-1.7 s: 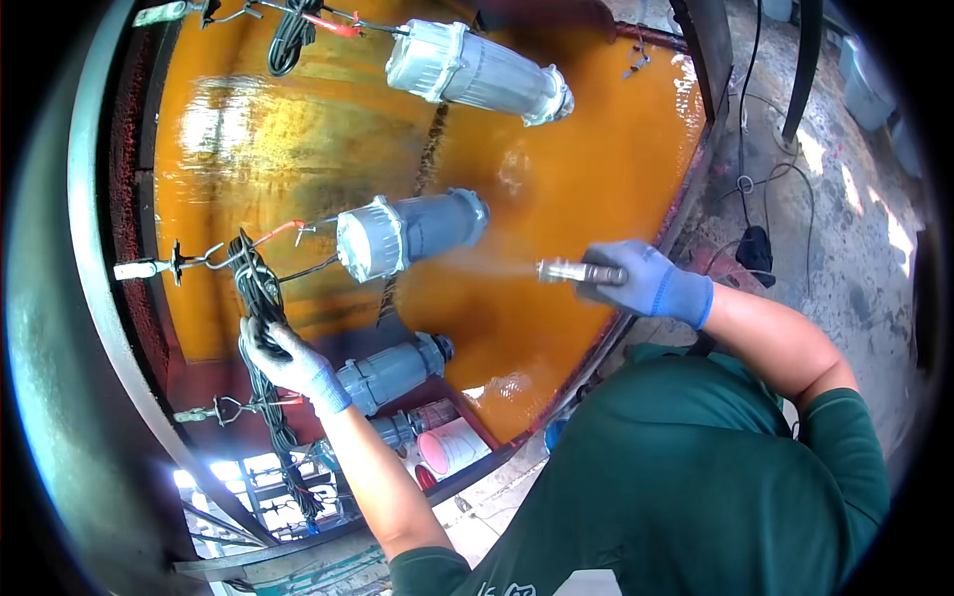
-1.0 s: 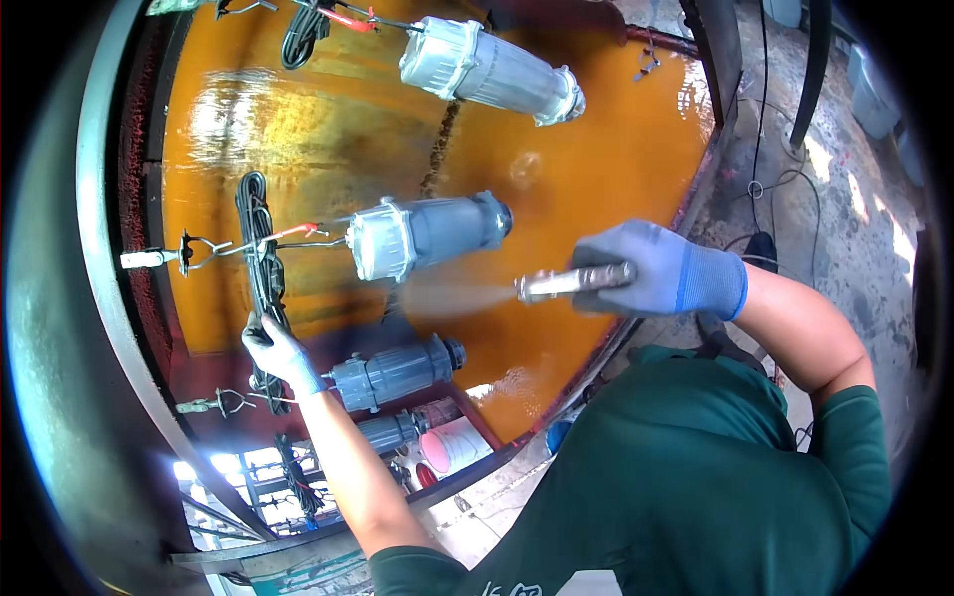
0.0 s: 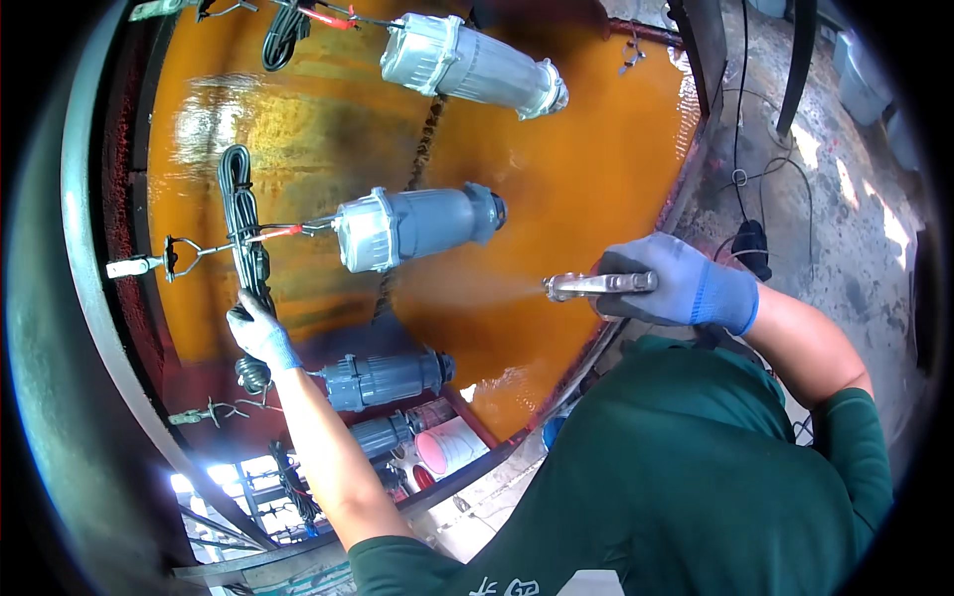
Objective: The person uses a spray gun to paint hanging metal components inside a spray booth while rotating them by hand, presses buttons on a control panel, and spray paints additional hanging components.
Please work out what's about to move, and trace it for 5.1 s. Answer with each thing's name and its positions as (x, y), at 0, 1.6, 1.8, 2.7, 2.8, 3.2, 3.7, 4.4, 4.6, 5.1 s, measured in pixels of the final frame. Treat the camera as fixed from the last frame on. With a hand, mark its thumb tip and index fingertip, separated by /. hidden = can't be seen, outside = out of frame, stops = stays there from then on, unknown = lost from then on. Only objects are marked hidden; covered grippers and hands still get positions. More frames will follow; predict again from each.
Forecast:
metal spray gun: (599, 285) (583, 250) (592, 216) (612, 261) (620, 230) (620, 229) (612, 236) (600, 223) (581, 257) (595, 223)
gray pump with coiled black cable: (416, 225) (416, 239) (418, 239) (419, 242) (417, 244) (414, 245) (411, 256) stops
left hand: (242, 289)/(248, 306) (237, 277)/(235, 264) (238, 272)/(237, 260) (236, 271)/(238, 256) (234, 275)/(236, 259) (226, 285)/(219, 279) (240, 177)/(217, 163) (244, 176)/(223, 167) (241, 189)/(222, 177) (235, 234)/(217, 208)
right hand: (610, 306)/(618, 285) (584, 257)/(597, 244) (589, 249)/(596, 237) (616, 289)/(618, 276) (615, 269)/(616, 261) (615, 260)/(617, 254) (610, 262)/(609, 250) (594, 262)/(592, 248) (586, 282)/(586, 263) (589, 253)/(593, 242)

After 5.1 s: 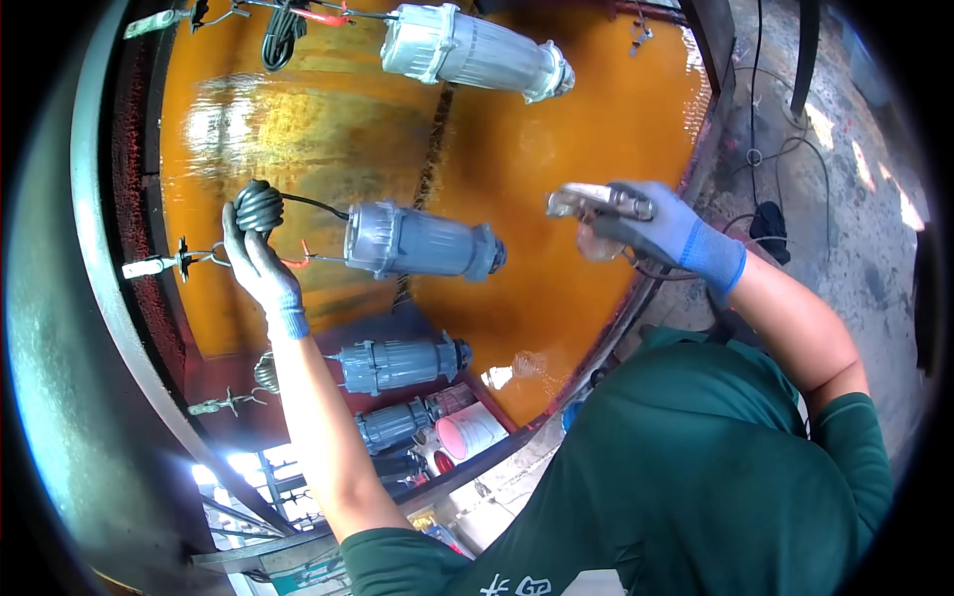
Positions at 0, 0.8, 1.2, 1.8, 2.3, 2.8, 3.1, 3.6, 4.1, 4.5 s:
metal spray gun: (599, 204) (628, 242) (613, 252) (605, 237) (595, 221) (613, 248) (617, 217) (620, 214) (618, 242) (626, 243)
gray pump with coiled black cable: (420, 244) (425, 230) (417, 241) (415, 243) (418, 224) (419, 222) (420, 222) (415, 219) (416, 213) (420, 213)
left hand: (246, 229)/(228, 205) (246, 295)/(224, 273) (247, 297)/(229, 280) (248, 310)/(232, 291) (246, 335)/(236, 312) (251, 335)/(243, 330) (251, 336)/(244, 330) (254, 336)/(248, 330) stops
right hand: (594, 235)/(598, 224) (623, 259)/(628, 253) (614, 271)/(621, 263) (604, 260)/(609, 249) (594, 246)/(596, 235) (614, 263)/(613, 256) (613, 241)/(615, 238) (617, 239)/(618, 236) (622, 258)/(634, 244) (629, 262)/(637, 246)

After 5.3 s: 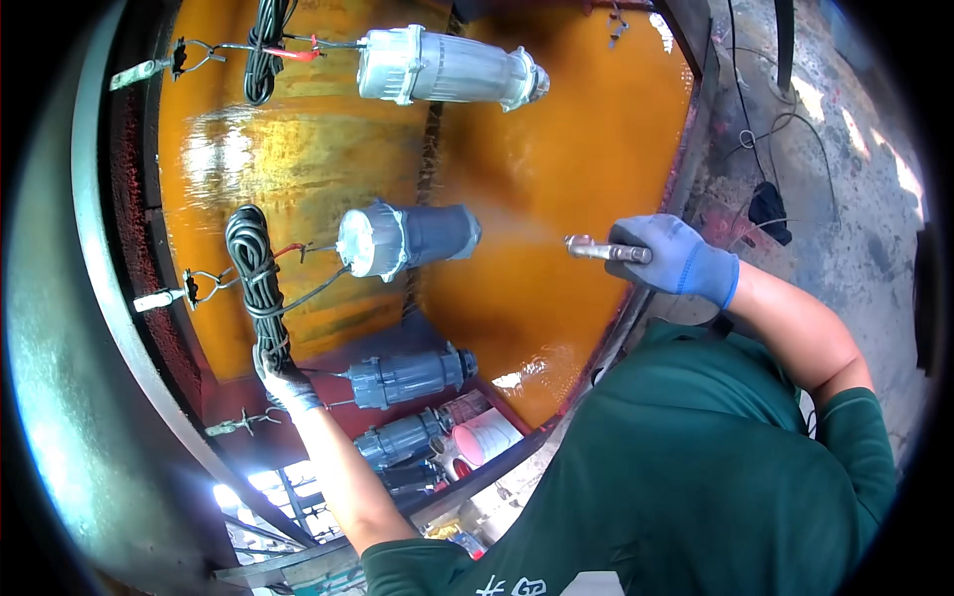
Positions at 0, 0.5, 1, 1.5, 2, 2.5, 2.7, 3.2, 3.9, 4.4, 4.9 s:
metal spray gun: (608, 250) (622, 243) (580, 262) (511, 247) (445, 193) (418, 217) (375, 202) (358, 194) (319, 187) (389, 229) (345, 211)
gray pump with coiled black cable: (405, 238) (400, 240) (361, 261) (303, 291) (293, 316) (317, 316) (310, 338) stops
left hand: (260, 355)/(252, 341) (252, 357)/(233, 365) (261, 331)/(244, 316) (285, 334)/(265, 324) (295, 344)/(277, 331) (293, 348)/(275, 342) (327, 358)/(310, 355) (616, 413)/(620, 412) (623, 402)/(626, 402) (634, 427)/(639, 429) (632, 409)/(635, 408)
right hand: (612, 266)/(622, 249) (632, 259)/(631, 234) (591, 280)/(585, 252) (527, 267)/(523, 240) (466, 235)/(475, 211) (426, 233)/(424, 206) (388, 231)/(388, 203) (378, 208)/(380, 190) (338, 205)/(339, 191) (402, 237)/(392, 220) (360, 221)/(356, 202)

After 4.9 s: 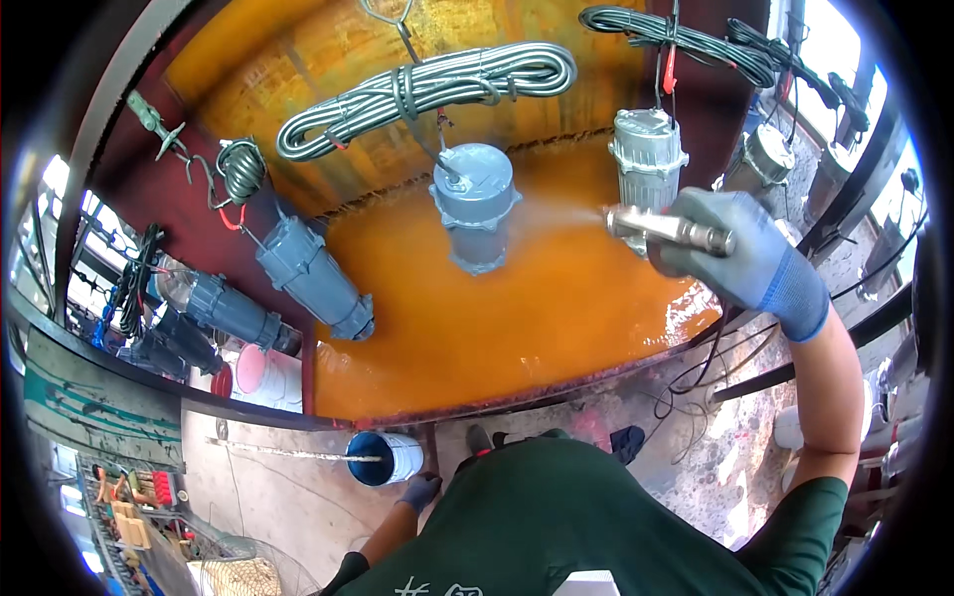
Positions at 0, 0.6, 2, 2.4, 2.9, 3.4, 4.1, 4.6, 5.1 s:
metal spray gun: (666, 229) (620, 225) (597, 340) (673, 202) (576, 148) (524, 99) (658, 106) (568, 132) (677, 220)
gray pump with coiled black cable: (475, 206) (475, 206) (524, 190) (510, 186) (496, 181) (462, 176) (482, 203) (500, 221) (485, 207)
left hand: (441, 480)/(440, 481) (437, 495)/(437, 497) (360, 155)/(357, 123) (354, 161)/(361, 136) (370, 158)/(376, 136) (368, 160)/(377, 141) (368, 96)/(357, 79) (382, 85)/(381, 79) (387, 75)/(369, 77)
right hand: (674, 254)/(680, 241) (630, 247)/(640, 228) (605, 359)/(610, 340) (673, 230)/(677, 218) (585, 178)/(611, 169) (528, 134)/(553, 128) (654, 138)/(661, 134) (573, 175)/(592, 166) (665, 257)/(665, 246)

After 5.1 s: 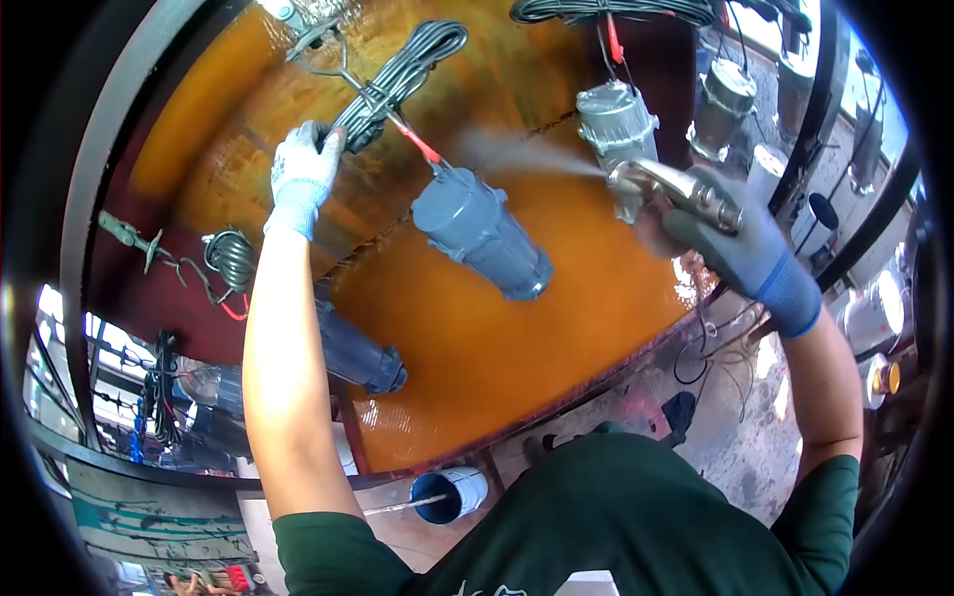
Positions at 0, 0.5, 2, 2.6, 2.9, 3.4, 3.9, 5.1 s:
metal spray gun: (669, 191) (669, 300) (618, 283) (676, 177) (662, 226) (653, 286) (673, 299) (695, 431)
gray pump with coiled black cable: (479, 232) (483, 236) (465, 243) (469, 234) (484, 233) (494, 226) (493, 219) (469, 230)
left hand: (342, 131)/(325, 138) (344, 112)/(333, 122) (349, 104)/(357, 104) (288, 142)/(286, 132) (365, 164)/(361, 123) (326, 200)/(326, 158) (294, 195)/(293, 177) (263, 214)/(262, 188)
right hand: (669, 232)/(666, 220) (669, 328)/(672, 315) (634, 287)/(639, 250) (679, 212)/(658, 190) (680, 250)/(680, 230) (667, 303)/(669, 283) (681, 317)/(681, 305) (693, 442)/(693, 441)

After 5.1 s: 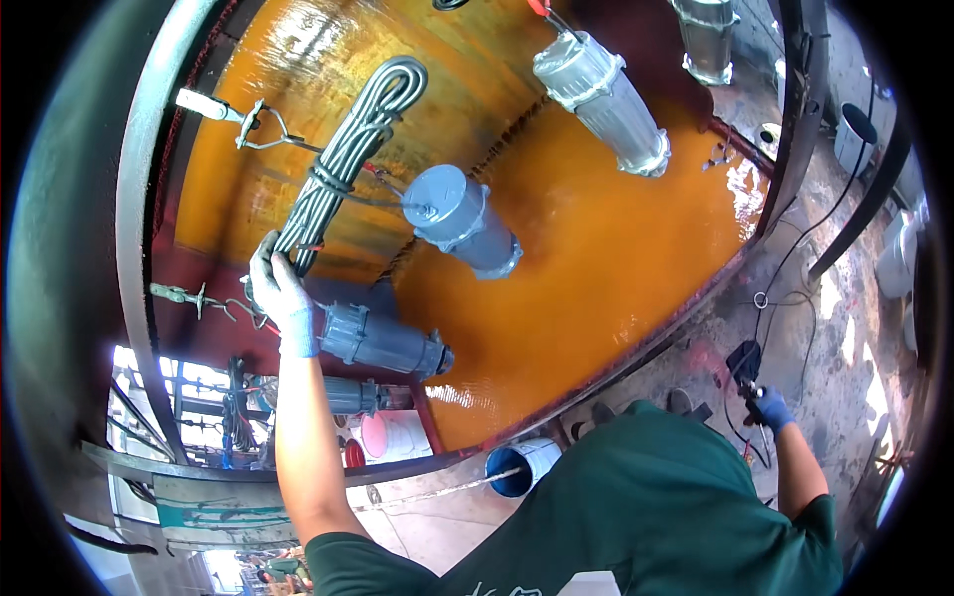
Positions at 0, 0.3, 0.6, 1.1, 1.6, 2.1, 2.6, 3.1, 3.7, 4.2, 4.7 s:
metal spray gun: (750, 390) (753, 439) (757, 447) (757, 409) (720, 361) (688, 264) (682, 286) (654, 330) (646, 336) (646, 346) (634, 332)
gray pump with coiled black cable: (459, 221) (467, 215) (480, 211) (483, 215) (481, 221) (489, 223) (489, 219) (485, 216) (489, 207) (481, 214) (460, 224)
left hand: (276, 254)/(271, 233) (288, 241)/(243, 223) (306, 242)/(288, 215) (285, 257)/(287, 235) (282, 240)/(283, 227) (283, 231)/(284, 217) (286, 227)/(288, 212) (284, 236)/(284, 222) (294, 237)/(290, 227) (325, 271)/(297, 243) (540, 454)/(540, 451)
right hand: (747, 403)/(748, 401) (751, 445)/(753, 443) (760, 455)/(761, 451) (745, 431)/(753, 423) (718, 374)/(720, 367) (679, 287)/(684, 264) (674, 313)/(682, 290) (657, 343)/(667, 326) (658, 338)/(664, 324) (655, 357)/(660, 342) (642, 345)/(641, 332)

